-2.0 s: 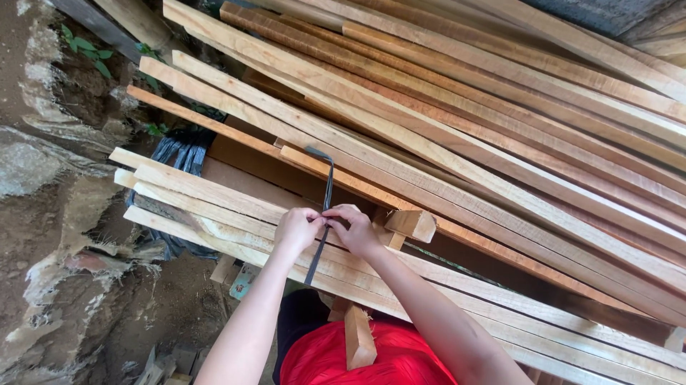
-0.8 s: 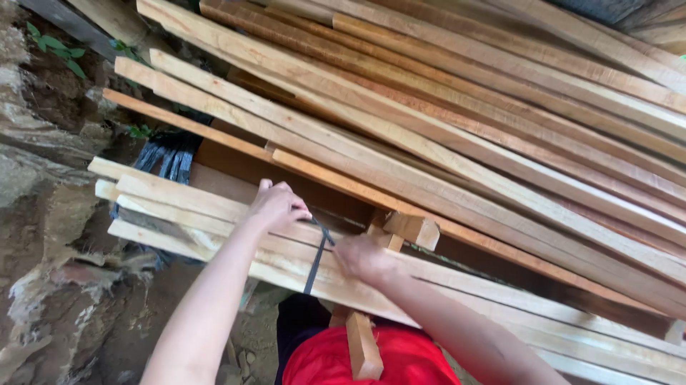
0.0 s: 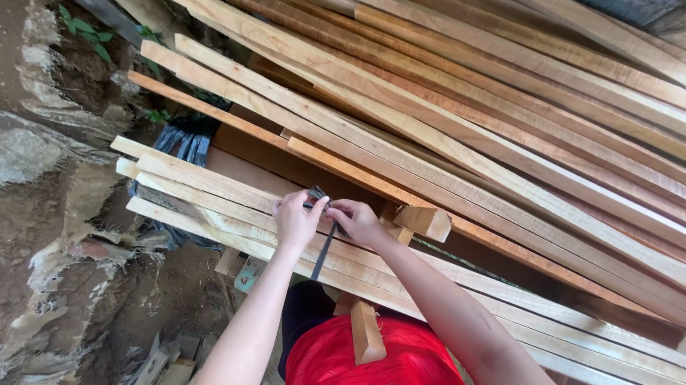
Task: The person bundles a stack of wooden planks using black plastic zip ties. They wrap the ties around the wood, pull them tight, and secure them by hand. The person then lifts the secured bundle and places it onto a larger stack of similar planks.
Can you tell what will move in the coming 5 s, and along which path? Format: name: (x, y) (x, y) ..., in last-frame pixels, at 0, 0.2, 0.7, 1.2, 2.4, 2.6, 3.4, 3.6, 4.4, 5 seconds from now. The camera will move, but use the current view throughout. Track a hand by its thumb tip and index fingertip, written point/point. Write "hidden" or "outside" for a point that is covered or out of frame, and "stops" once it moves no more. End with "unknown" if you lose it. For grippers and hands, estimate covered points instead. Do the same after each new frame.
black plastic tie: (332, 225) (335, 221) (339, 212) (341, 221) (331, 214) (330, 215) (334, 237) (337, 232) (341, 217) (339, 218)
left hand: (326, 200)/(317, 201) (326, 204)/(321, 204) (343, 220)/(340, 220) (342, 226)/(340, 228) (338, 218)/(333, 222) (338, 217)/(336, 219) (342, 213)/(339, 220) (340, 206)/(338, 215) (346, 217)/(340, 217) (344, 222)/(340, 226)
right hand: (332, 209)/(329, 212) (336, 204)/(330, 209) (343, 193)/(339, 200) (345, 191)/(344, 196) (345, 191)/(341, 193) (350, 191)/(343, 195) (344, 235)/(350, 239) (345, 240)/(350, 239) (344, 189)/(339, 198) (345, 195)/(343, 196)

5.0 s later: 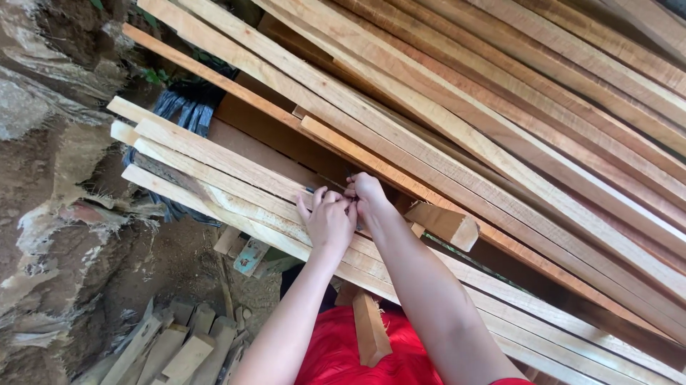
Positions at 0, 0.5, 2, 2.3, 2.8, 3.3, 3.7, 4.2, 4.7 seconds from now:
bundle of pale wooden planks: (463, 311) (469, 310) (469, 309) (469, 309) (469, 296) stops
black plastic tie: (352, 203) (346, 225) (336, 240) stops
black plastic tie: hidden hidden hidden hidden hidden hidden (210, 206) (314, 225) (448, 262)
left hand: (353, 206)/(348, 209) (313, 225)/(262, 220) (290, 233)/(305, 221) (295, 228)/(306, 218) (313, 239)/(315, 239) (196, 219)/(200, 213) (197, 218)/(198, 204) (204, 220)/(192, 208) (360, 260)/(360, 244)
right hand: (354, 176)/(352, 178) (334, 186)/(346, 186) (320, 204)/(353, 200) (321, 200)/(351, 195) (296, 212)/(302, 192) (206, 213)/(220, 207) (220, 205)/(230, 206) (303, 231)/(305, 227) (446, 278)/(442, 275)

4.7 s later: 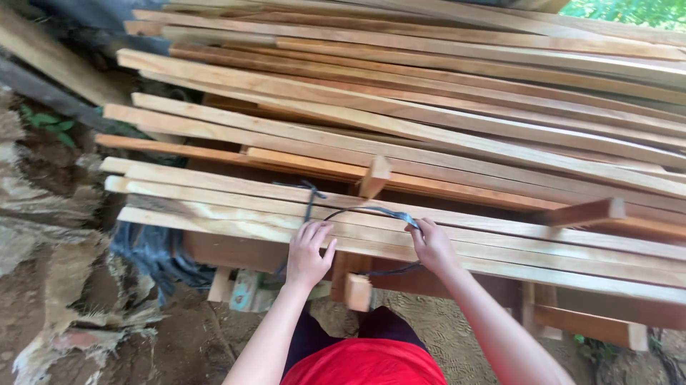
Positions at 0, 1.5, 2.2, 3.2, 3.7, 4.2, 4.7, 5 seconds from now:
black plastic tie: (407, 219) (494, 262) (505, 271) (507, 277) (512, 280) (502, 267) (488, 300) (475, 291)
left hand: (332, 240)/(328, 228) (494, 243)/(471, 222) (503, 258)/(484, 221) (468, 286)/(491, 233) (471, 284)/(496, 230) (470, 286)/(497, 231) (472, 284)/(498, 230) (467, 284)/(489, 229)
right hand: (411, 231)/(409, 233) (490, 268)/(474, 290) (499, 260)/(482, 280) (501, 262)/(477, 275) (501, 275)/(483, 281) (522, 220)/(517, 232) (489, 325)/(487, 316) (491, 290)/(486, 287)

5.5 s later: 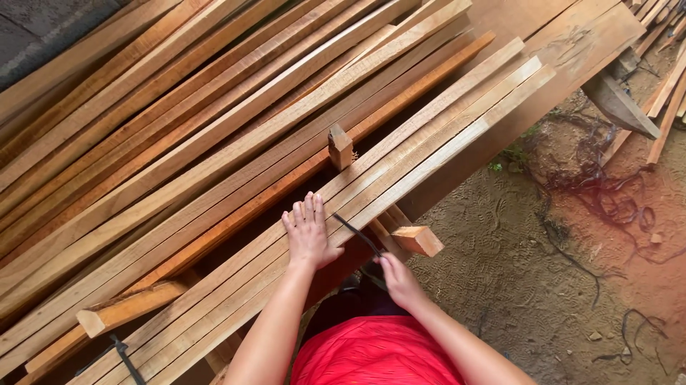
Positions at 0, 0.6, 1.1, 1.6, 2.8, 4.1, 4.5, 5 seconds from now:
black plastic tie: (375, 251) (357, 252) hidden hidden (323, 207) (316, 175) (359, 249) (344, 221)
left hand: (341, 251)/(314, 194) (341, 253)/(314, 195) (343, 230)/(310, 192) (323, 198)/(323, 209) (305, 164)/(308, 162) (323, 180)/(324, 184) (320, 163)/(327, 175) (322, 187)/(335, 200)
right hand: (384, 260)/(378, 258) (362, 254)/(358, 259) (349, 243)/(350, 235) (349, 261)/(351, 248) (349, 252)/(356, 247) (341, 225)/(348, 205) (367, 261)/(384, 267) (332, 178)/(339, 192)

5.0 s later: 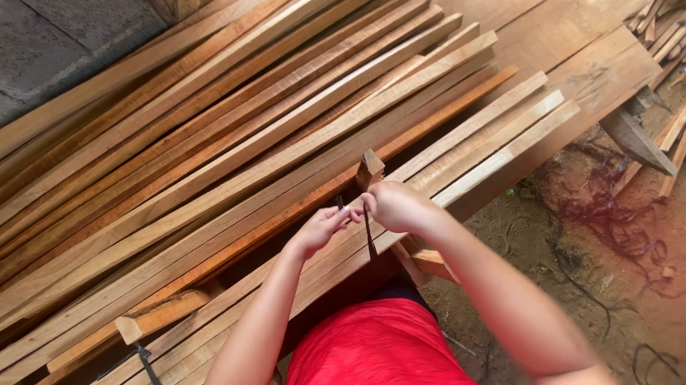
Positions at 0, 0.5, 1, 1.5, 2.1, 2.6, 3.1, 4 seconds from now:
black plastic tie: (371, 244) (362, 233) (363, 209) (335, 205) (341, 209) (346, 214) (339, 214) (346, 221)
left hand: (349, 210)/(359, 223) (352, 212)/(363, 222) (337, 206)/(337, 195) (349, 215)/(353, 207) (344, 205)/(345, 212) stops
right hand: (364, 202)/(369, 216) (364, 247)/(366, 236) (365, 220)/(359, 224) (344, 223)/(346, 223) (347, 215)/(346, 216) (356, 205)/(352, 213) (352, 226)/(347, 210) (347, 231)/(349, 235)

